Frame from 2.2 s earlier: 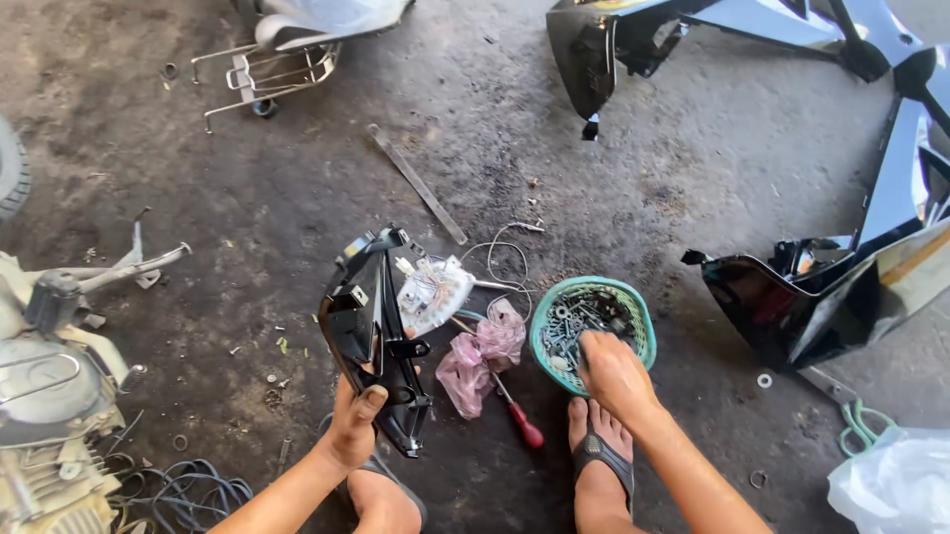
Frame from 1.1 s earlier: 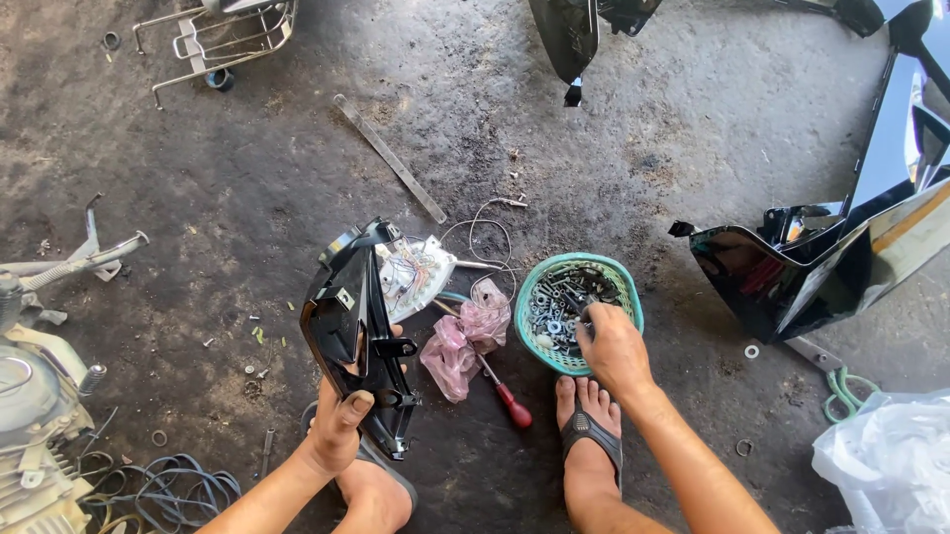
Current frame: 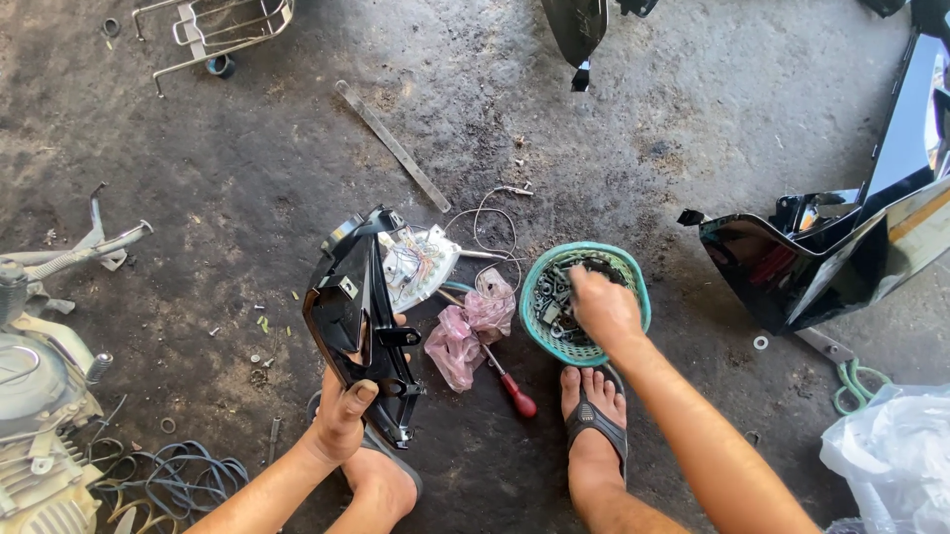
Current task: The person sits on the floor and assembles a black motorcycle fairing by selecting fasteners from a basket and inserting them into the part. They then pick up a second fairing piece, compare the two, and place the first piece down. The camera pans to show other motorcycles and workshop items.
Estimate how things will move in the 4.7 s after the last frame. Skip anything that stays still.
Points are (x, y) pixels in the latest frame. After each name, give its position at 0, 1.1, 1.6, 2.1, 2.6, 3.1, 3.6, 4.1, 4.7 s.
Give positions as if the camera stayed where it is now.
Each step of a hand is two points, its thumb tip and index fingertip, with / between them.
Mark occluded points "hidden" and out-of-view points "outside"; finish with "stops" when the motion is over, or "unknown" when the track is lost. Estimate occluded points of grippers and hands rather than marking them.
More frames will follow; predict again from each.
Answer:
right hand: (574, 306)/(574, 290) (579, 321)/(585, 313) (568, 326)/(567, 300) (603, 333)/(606, 322) (573, 303)/(571, 282) (564, 309)/(563, 289) (597, 325)/(589, 323) (568, 341)/(555, 316) (606, 327)/(598, 312)

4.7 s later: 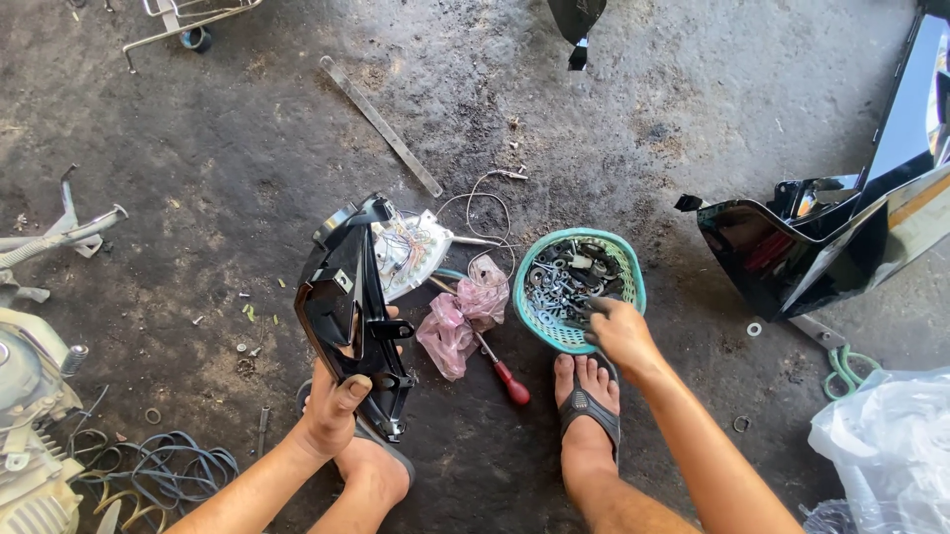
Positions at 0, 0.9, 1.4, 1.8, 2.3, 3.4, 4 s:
right hand: (597, 312)/(589, 297) (605, 288)/(589, 266) (585, 303)/(593, 288) (578, 271)/(573, 259) (526, 332)/(540, 303) (514, 353)/(541, 308) (531, 328)/(522, 291)

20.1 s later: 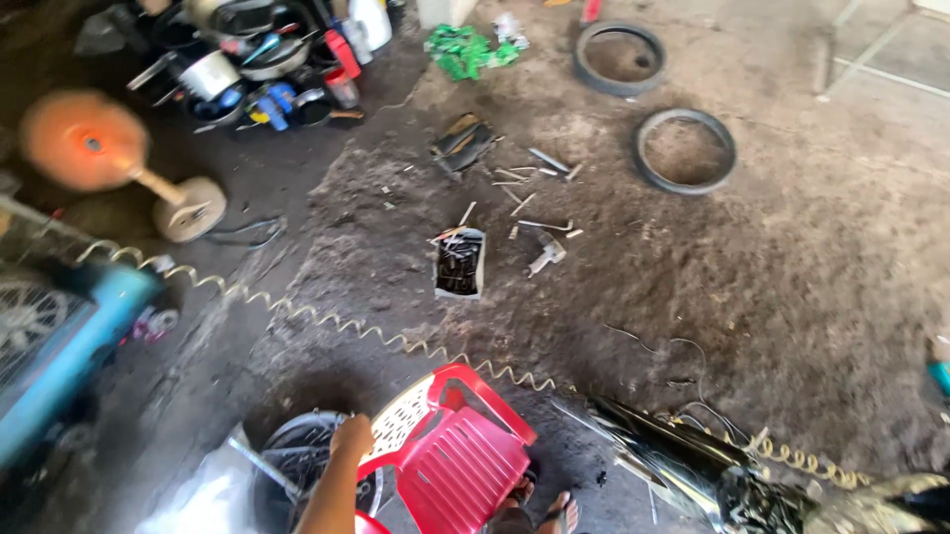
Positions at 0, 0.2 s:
right hand: (553, 501)/(573, 497) (561, 430)/(576, 426)

